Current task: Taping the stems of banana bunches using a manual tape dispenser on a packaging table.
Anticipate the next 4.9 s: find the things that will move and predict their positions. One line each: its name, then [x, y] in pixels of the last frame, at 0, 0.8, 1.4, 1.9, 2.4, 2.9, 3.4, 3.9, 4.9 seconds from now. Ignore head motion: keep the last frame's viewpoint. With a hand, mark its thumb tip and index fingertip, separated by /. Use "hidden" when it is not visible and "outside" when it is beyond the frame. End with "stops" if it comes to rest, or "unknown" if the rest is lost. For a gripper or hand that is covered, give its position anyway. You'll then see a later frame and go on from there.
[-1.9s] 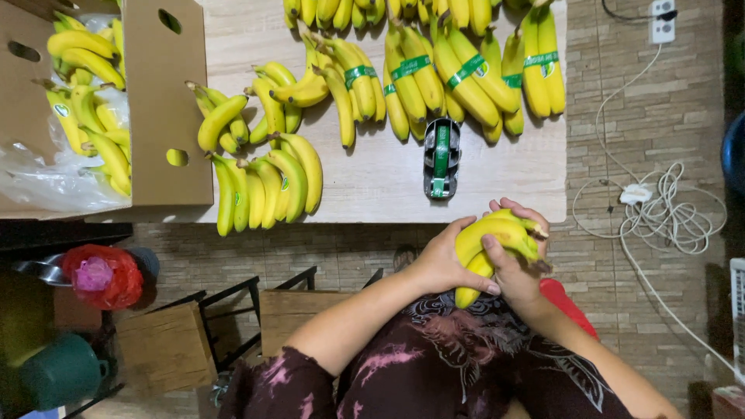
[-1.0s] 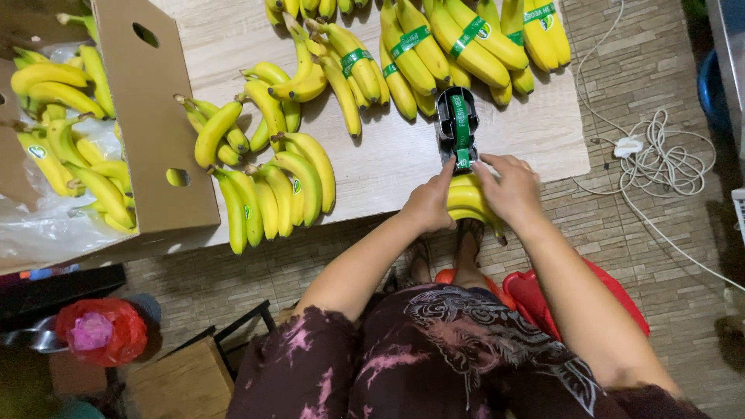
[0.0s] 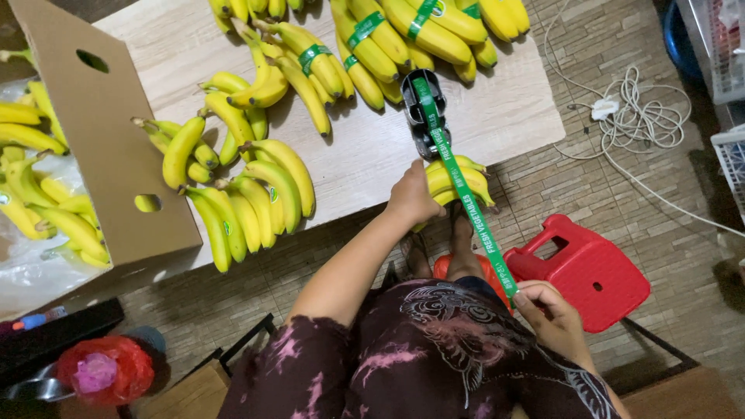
yellow banana bunch: [456, 183] [476, 203] [470, 204] [461, 213] [476, 257] [470, 251] [471, 245] [475, 216] [495, 153]
green printed tape: [466, 198] [462, 181] [455, 160] [444, 161] [451, 185] [451, 192] [456, 200] [463, 187] [421, 94]
left hand: [446, 215]/[420, 162] [484, 227]/[477, 211] [474, 224]/[476, 209] [460, 237]/[444, 209] [465, 282]/[451, 250] [459, 275]/[445, 240] [448, 266]/[442, 228] [445, 241]/[447, 185] [461, 132]/[481, 130]
right hand: [517, 299]/[514, 302] [512, 253]/[513, 251] [482, 190]/[484, 154] [448, 153]/[442, 142] [447, 153]/[444, 141] [435, 155]/[440, 155] [442, 159]/[446, 156] [448, 150]/[451, 151] [502, 150]/[479, 156]

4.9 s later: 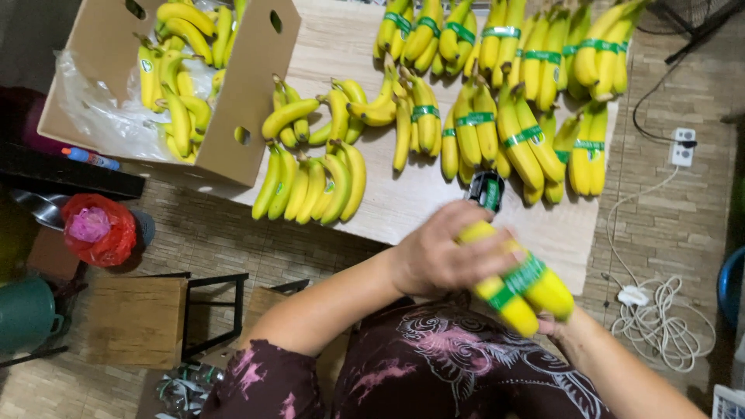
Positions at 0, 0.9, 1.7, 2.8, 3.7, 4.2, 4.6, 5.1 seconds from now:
yellow banana bunch: [516, 277] outside [360, 1] [334, 23] stops
left hand: [501, 250]/[515, 258] [362, 6]/[349, 14] [364, 10]/[342, 15] [286, 203]/[283, 202] [277, 201]/[277, 220] [275, 125]/[276, 113] [292, 121]/[290, 104] [274, 197]/[252, 185]
right hand: [523, 276]/[502, 268] [507, 252]/[493, 251] [497, 236]/[487, 233] [372, 173]/[368, 170] [352, 187]/[355, 185] [344, 191]/[346, 189] [374, 191]/[370, 189] [354, 181]/[351, 175]

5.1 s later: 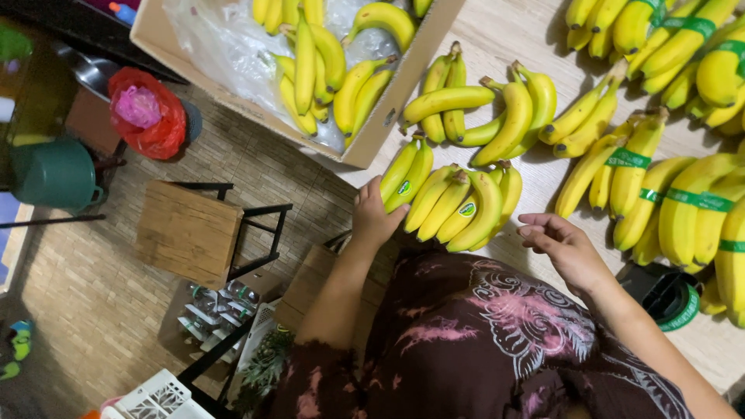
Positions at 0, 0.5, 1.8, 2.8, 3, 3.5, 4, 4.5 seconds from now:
yellow-green banana bunch: [405, 175] [400, 174] [400, 163] [383, 173] [405, 209] [627, 394] outside [660, 389]
green printed tape: [682, 306] [682, 306] [682, 306] [682, 306] [682, 306] [682, 306] [682, 306] [683, 325]
left hand: [406, 206]/[378, 176] [408, 207]/[380, 180] [422, 185]/[402, 142] [410, 200]/[379, 176] [424, 245]/[381, 187] [605, 418]/[579, 353] [593, 395]/[636, 340] [595, 378]/[637, 325]
right hand: [529, 235]/[521, 221] [454, 192]/[461, 165] [509, 205]/[512, 189] [403, 175]/[397, 134] [431, 217]/[425, 169] [604, 388]/[643, 351] [669, 357]/[667, 349] [651, 344]/[654, 350]

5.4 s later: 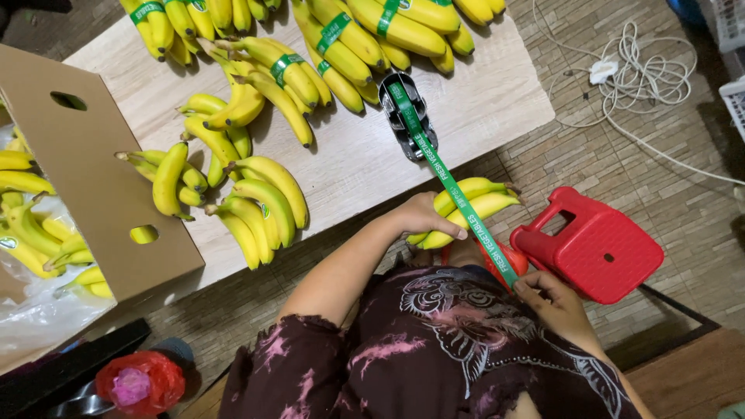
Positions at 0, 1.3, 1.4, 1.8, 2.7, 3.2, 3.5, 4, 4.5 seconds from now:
yellow-green banana bunch: [463, 211] [457, 226] [464, 243] [453, 257] [442, 230] [466, 218] [476, 200] [211, 107] [58, 33]
green printed tape: [456, 198] [432, 179] [437, 190] [428, 191] [438, 198] [397, 101] stops
left hand: [463, 237]/[450, 212] [460, 259]/[441, 228] [463, 277]/[443, 238] [450, 287]/[434, 253] [437, 257]/[425, 216] [435, 210]/[444, 199] [465, 190]/[474, 191] [258, 147]/[189, 113] [71, 28]/[79, 53]
right hand: [518, 286]/[517, 291] [429, 158]/[430, 148] [430, 158]/[429, 147] [430, 155]/[428, 143] [429, 163]/[433, 161] [455, 192]/[453, 192] [488, 174]/[479, 175] [458, 126]/[442, 130] [457, 148]/[463, 153]

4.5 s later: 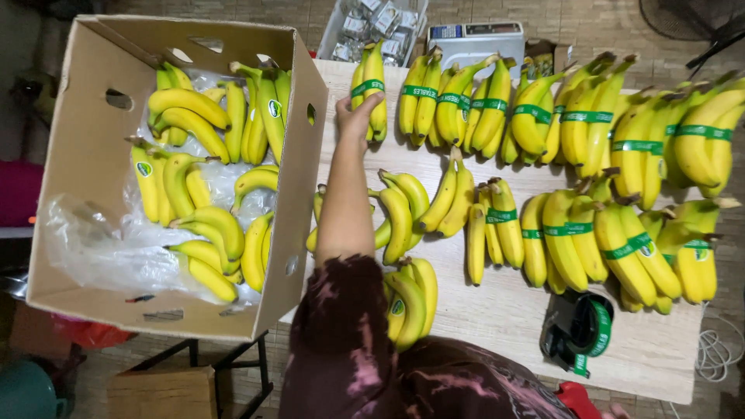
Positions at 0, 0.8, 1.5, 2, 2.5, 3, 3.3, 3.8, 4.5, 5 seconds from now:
yellow-green banana bunch: [369, 91] [382, 103] [388, 120] stops
yellow banana bunch: [372, 315] [372, 315] [370, 315] [377, 323] [339, 333] [401, 306] [407, 313] [383, 333] [308, 324] [308, 324]
curved greenish banana: [411, 307] [411, 307] [411, 307] [419, 301] [439, 303] [424, 314] [439, 308] [500, 289] [425, 280] [432, 290]
left hand: [383, 95]/[354, 97] [381, 132]/[360, 116] [381, 339]/[343, 312] [387, 331]/[358, 311] [347, 337]/[338, 313] [407, 328]/[394, 282] [412, 320]/[405, 285] [392, 339]/[394, 289] [216, 262]/[251, 272] [182, 222]/[177, 218]
right hand: [613, 391]/[605, 387] [567, 361]/[553, 344] [453, 325]/[449, 308] [408, 315]/[423, 291] [426, 305]/[408, 285] [401, 311]/[414, 295] [421, 312]/[442, 304] [488, 275]/[513, 261] [416, 300]/[415, 271] [409, 311]/[414, 280]

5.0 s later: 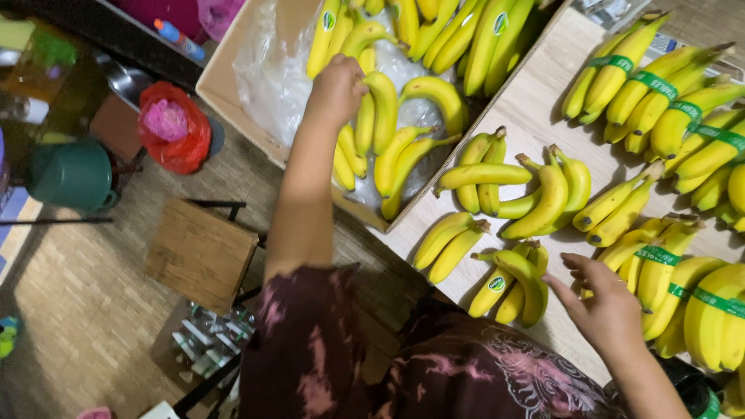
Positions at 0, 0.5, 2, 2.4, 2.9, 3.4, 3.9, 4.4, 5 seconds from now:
yellow banana bunch: [448, 246] hidden [471, 273] [574, 357] outside outside outside outside outside
small yellow-green banana: [383, 109] [534, 271] [434, 207] stops
green printed tape: [703, 407] [703, 407] [703, 407] [703, 407] [703, 407] [703, 407] [703, 407] outside outside
left hand: [362, 85]/[359, 79] [548, 258]/[557, 232] [486, 279]/[473, 251] [585, 385]/[559, 297] outside outside outside outside outside
right hand: [546, 285]/[562, 260] [545, 250]/[578, 208] [650, 355]/[632, 317] [616, 394]/[635, 356] outside outside outside outside outside

